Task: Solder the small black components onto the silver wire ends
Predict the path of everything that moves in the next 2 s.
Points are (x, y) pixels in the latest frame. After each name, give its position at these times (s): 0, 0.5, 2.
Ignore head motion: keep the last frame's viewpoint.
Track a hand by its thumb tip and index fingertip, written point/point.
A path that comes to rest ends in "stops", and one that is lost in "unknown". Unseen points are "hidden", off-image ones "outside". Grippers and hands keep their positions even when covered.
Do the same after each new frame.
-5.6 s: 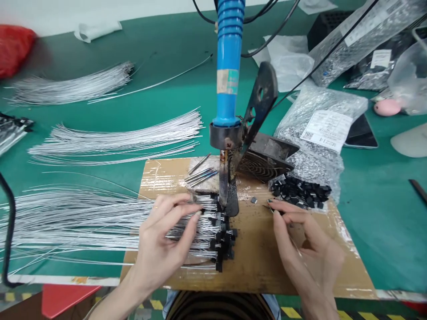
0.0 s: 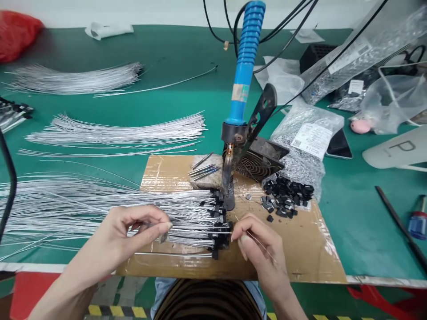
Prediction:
small black component: (163, 237) (167, 240) (220, 226)
left hand: (169, 223)/(166, 238) (173, 225)/(169, 241) (215, 224)/(216, 233)
right hand: (237, 234)/(235, 245) (225, 234)/(230, 247) (232, 228)/(222, 224)

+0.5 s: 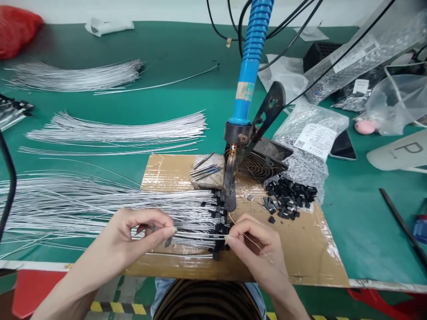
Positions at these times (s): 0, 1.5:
silver wire: (143, 231) (147, 220)
small black component: (168, 241) (222, 228)
left hand: (174, 226)/(170, 242) (217, 225)/(217, 234)
right hand: (227, 235)/(232, 249) (234, 230)/(224, 225)

